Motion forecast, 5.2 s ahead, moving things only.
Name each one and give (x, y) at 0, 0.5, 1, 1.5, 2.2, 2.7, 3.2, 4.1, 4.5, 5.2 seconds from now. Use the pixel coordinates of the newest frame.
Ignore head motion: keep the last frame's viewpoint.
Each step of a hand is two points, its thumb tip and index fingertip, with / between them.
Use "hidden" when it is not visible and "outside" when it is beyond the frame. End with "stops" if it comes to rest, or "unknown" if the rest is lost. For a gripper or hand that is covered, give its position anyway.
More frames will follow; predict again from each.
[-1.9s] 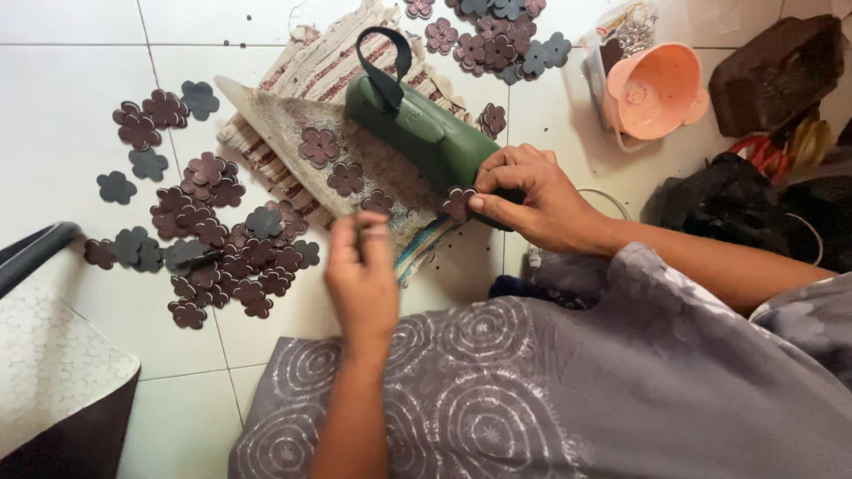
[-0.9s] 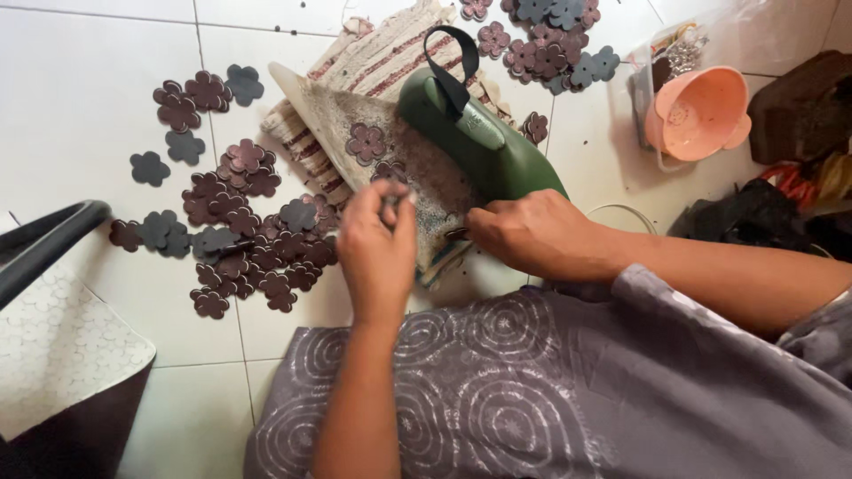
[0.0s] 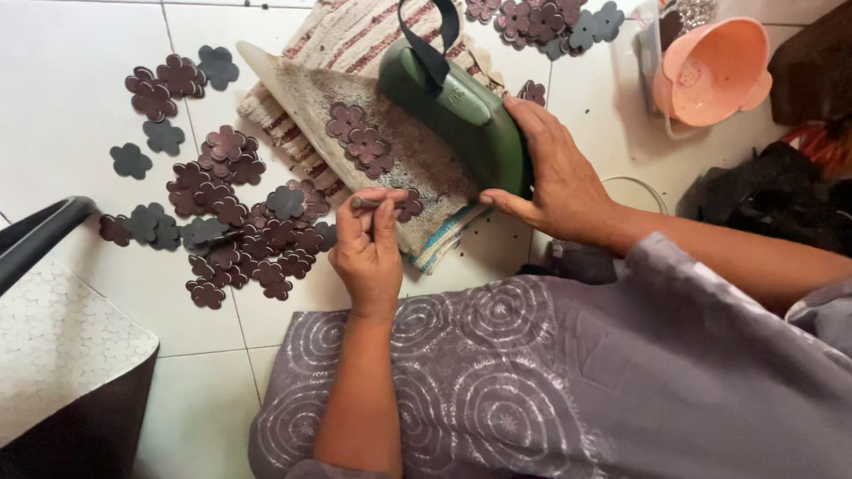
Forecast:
green shoe last with black strap: (463, 120) (460, 120) (458, 122) (461, 122) (484, 113) (489, 196) (492, 134) (435, 117) stops
thin metal hole punch: (373, 204) (370, 204) (374, 205) (379, 207) (416, 197) (413, 187) (411, 178) (323, 203) (276, 180) (298, 182)
brown leather flower: (407, 204) (407, 204) (407, 204) (407, 204) hidden hidden hidden (473, 204) hidden hidden
left hand: (386, 204)/(381, 193) (385, 205)/(378, 195) (391, 204)/(384, 196) (394, 203)/(387, 195) (413, 198)/(410, 184) (415, 190)/(412, 176) (408, 191)/(404, 182) (348, 204)/(354, 189) (300, 178)/(304, 172) (324, 170)/(316, 173)
right hand: (488, 202)/(513, 102) (487, 204)/(513, 103) (487, 203)/(512, 104) (486, 203)/(513, 102) (535, 217)/(549, 98) (557, 279)/(555, 176) (533, 245)/(536, 125) (497, 198)/(486, 168) (453, 218)/(422, 198) (393, 154)/outside

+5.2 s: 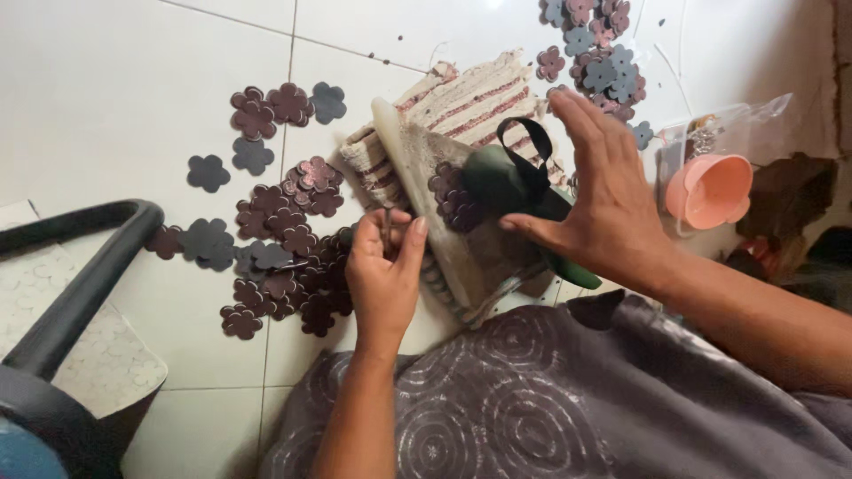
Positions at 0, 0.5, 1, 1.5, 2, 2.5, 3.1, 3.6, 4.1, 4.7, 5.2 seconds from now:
green shoe last with black strap: (522, 197) (515, 260) (500, 273) stops
thin metal hole punch: (387, 229) (374, 229) (369, 229) (337, 231) (231, 237) (212, 223) (196, 266) (257, 236) (376, 213) (384, 229) (391, 242)
brown leather flower: (446, 180) (446, 180) (444, 189) (459, 211) (472, 222) hidden hidden hidden hidden hidden hidden
brown leather flower: (455, 202) (455, 202) (455, 208) (461, 220) (475, 229) hidden hidden hidden hidden hidden hidden
brown leather flower: (289, 104) (289, 104) (289, 104) (289, 104) (289, 104) (289, 104) (309, 137) (326, 166) (465, 220) (458, 237) (458, 237)
brown leather flower: (253, 118) (253, 118) (253, 118) (253, 118) (253, 118) (253, 118) (256, 119) (316, 171) (462, 216) (437, 198) (441, 196)
brown leather flower: hidden hidden hidden hidden hidden hidden hidden hidden hidden (444, 194) (465, 159)
left hand: (418, 222)/(405, 222) (406, 216)/(407, 215) (396, 215)/(396, 218) (352, 210)/(356, 209) (233, 231)/(241, 202) (219, 214)/(212, 195) (253, 223)/(213, 176) (253, 247)/(241, 223) (398, 200)/(396, 194) (443, 249)/(402, 249) (439, 246)/(415, 252)
right hand: (507, 224)/(549, 103) (522, 311)/(492, 272) (479, 240)/(442, 160) (480, 240)/(455, 188) (483, 243)/(472, 217) (554, 167)/(544, 106) (274, 142)/(232, 91) (324, 179)/(314, 159) (468, 225)/(463, 205) (445, 205)/(444, 188) (484, 165)/(478, 159)

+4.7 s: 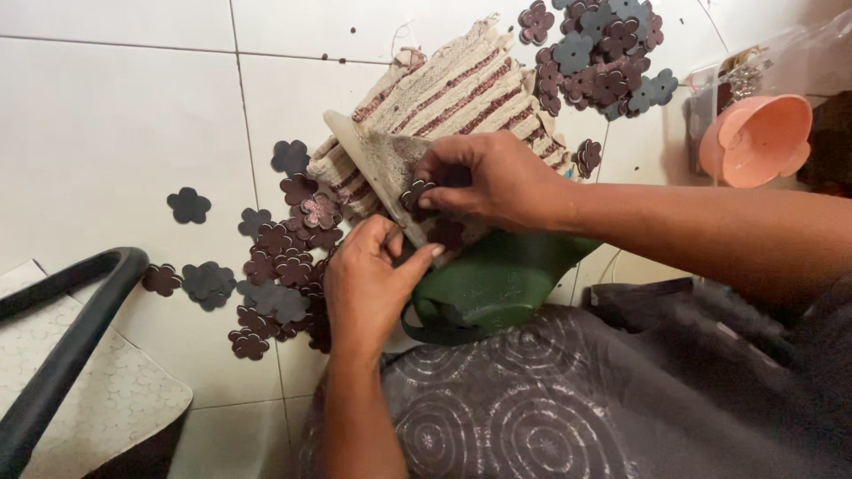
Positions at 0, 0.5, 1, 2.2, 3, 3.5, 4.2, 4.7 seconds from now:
green shoe last with black strap: (495, 279) (495, 279) (528, 271) (514, 327) (565, 177) (563, 175) (556, 173) (536, 154)
thin metal hole punch: (367, 236) (376, 248) (469, 306) (473, 343) (380, 207) (384, 199) (404, 192) (428, 183)
brown leather flower: (423, 190) (442, 149) (469, 189) (477, 259) stops
left hand: (433, 248)/(388, 254) (427, 247)/(404, 255) (475, 343)/(488, 267) (472, 371)/(503, 328) (382, 210)/(371, 200) (392, 198)/(377, 191) (418, 193)/(415, 180) (433, 186)/(431, 167)
right hand: (426, 202)/(424, 182) (463, 152)/(458, 144) (483, 186)/(481, 177) (546, 376)/(528, 281) (597, 249)/(538, 218) (589, 222)/(530, 218) (581, 224)/(532, 218) (576, 266)/(576, 160)

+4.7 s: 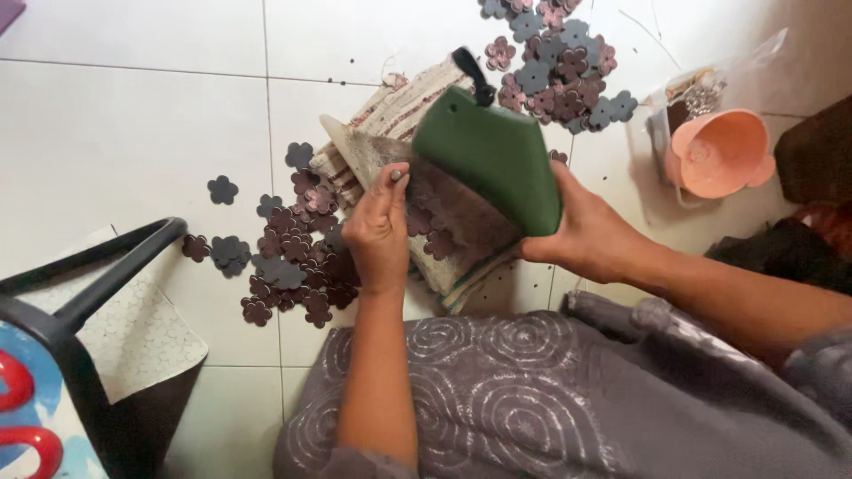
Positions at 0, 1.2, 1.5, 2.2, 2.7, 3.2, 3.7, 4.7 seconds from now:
green shoe last with black strap: (493, 157) (697, 42) (459, 174) (468, 176) (517, 167) (515, 172) (513, 172) (779, 158)
thin metal hole punch: (397, 176) (408, 160) (386, 167) (327, 183) (394, 226) (395, 224) (420, 229) (440, 210)
left hand: (402, 179)/(399, 163) (411, 174)/(404, 158) (407, 178)/(405, 167) (318, 182)/(316, 165) (402, 227)/(401, 212) (403, 224)/(401, 210) (426, 229)/(425, 217) (439, 217)/(432, 215)
right hand: (527, 253)/(532, 164) (534, 243)/(540, 130) (521, 241)/(512, 144) (525, 235)/(510, 146) (543, 239)/(548, 158) (545, 242)/(553, 156) (544, 239)/(554, 157) (592, 291)/(601, 246)

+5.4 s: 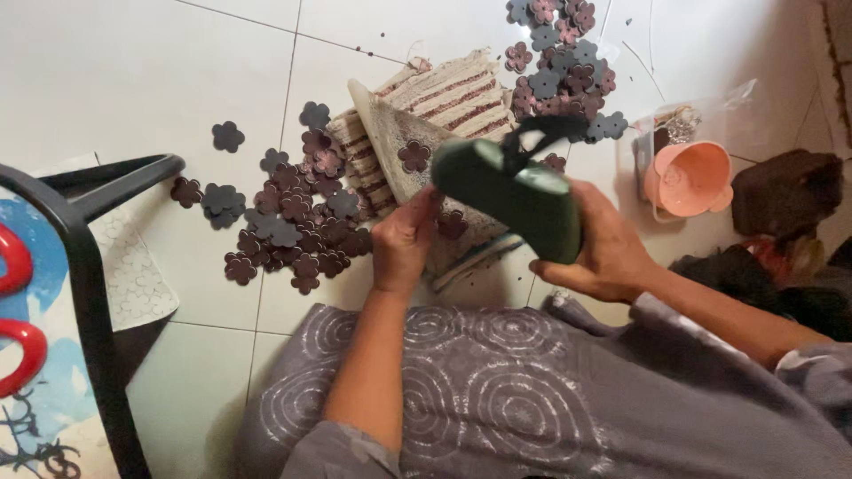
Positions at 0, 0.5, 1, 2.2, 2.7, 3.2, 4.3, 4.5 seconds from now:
green shoe last with black strap: (513, 197) (495, 210) (515, 197) (522, 193) (520, 192) (533, 190) (605, 206) (502, 229)
thin metal hole punch: (425, 193) (408, 191) (397, 208) (424, 225) (439, 229) (459, 225) (466, 215) (470, 217)
left hand: (435, 204)/(436, 190) (419, 197)/(419, 185) (392, 206)/(393, 191) (438, 227)/(437, 216) (450, 229)/(452, 218) (454, 227)/(457, 214) (461, 227)/(461, 213) (459, 222)/(458, 217)
right hand: (540, 270)/(557, 184) (535, 267)/(532, 186) (540, 261)/(545, 181) (539, 256)/(555, 183) (538, 256)/(555, 182) (561, 274)/(574, 190) (565, 309)/(568, 260) (543, 296)/(545, 221)

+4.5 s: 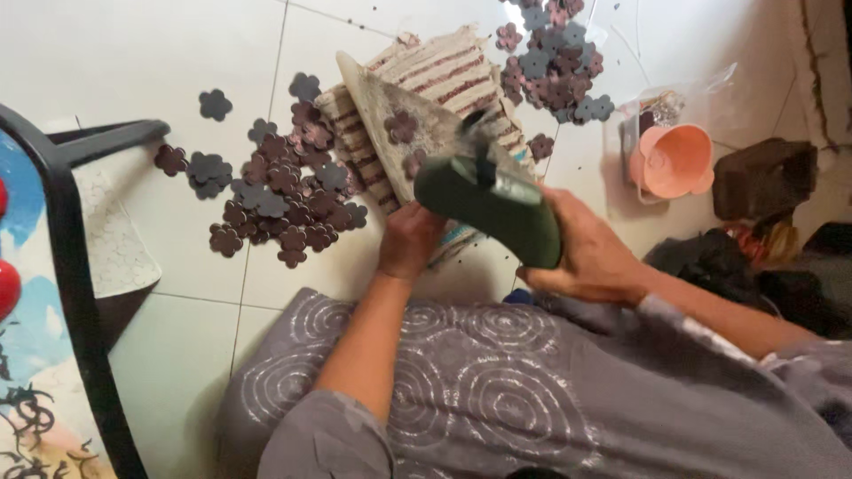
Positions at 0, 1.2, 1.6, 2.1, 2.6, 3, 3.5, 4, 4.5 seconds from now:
green shoe last with black strap: (493, 206) (502, 161) (502, 161) (502, 161) (502, 161) (498, 174) stops
thin metal hole punch: (461, 195) (479, 204) (413, 192) (463, 223) (465, 234) (394, 211) (383, 191) (396, 206) (395, 209)
brown leather flower: hidden (508, 217) (518, 217) (509, 225) (510, 237) (433, 213) (428, 223) stops
left hand: (451, 202)/(449, 197) (478, 199)/(479, 180) (412, 188)/(426, 182) (503, 230)/(485, 235) (504, 240)/(480, 251) (430, 217)/(408, 225) (407, 189)/(401, 200) (416, 214)/(412, 200) (414, 212)/(412, 200)
right hand: (533, 277)/(537, 200) (529, 220)/(525, 217) (538, 221)/(533, 221) (533, 230)/(538, 212) (533, 232)/(527, 226) (544, 217)/(548, 189) (514, 245)/(542, 175) (507, 247)/(533, 175) (508, 248)/(534, 175)

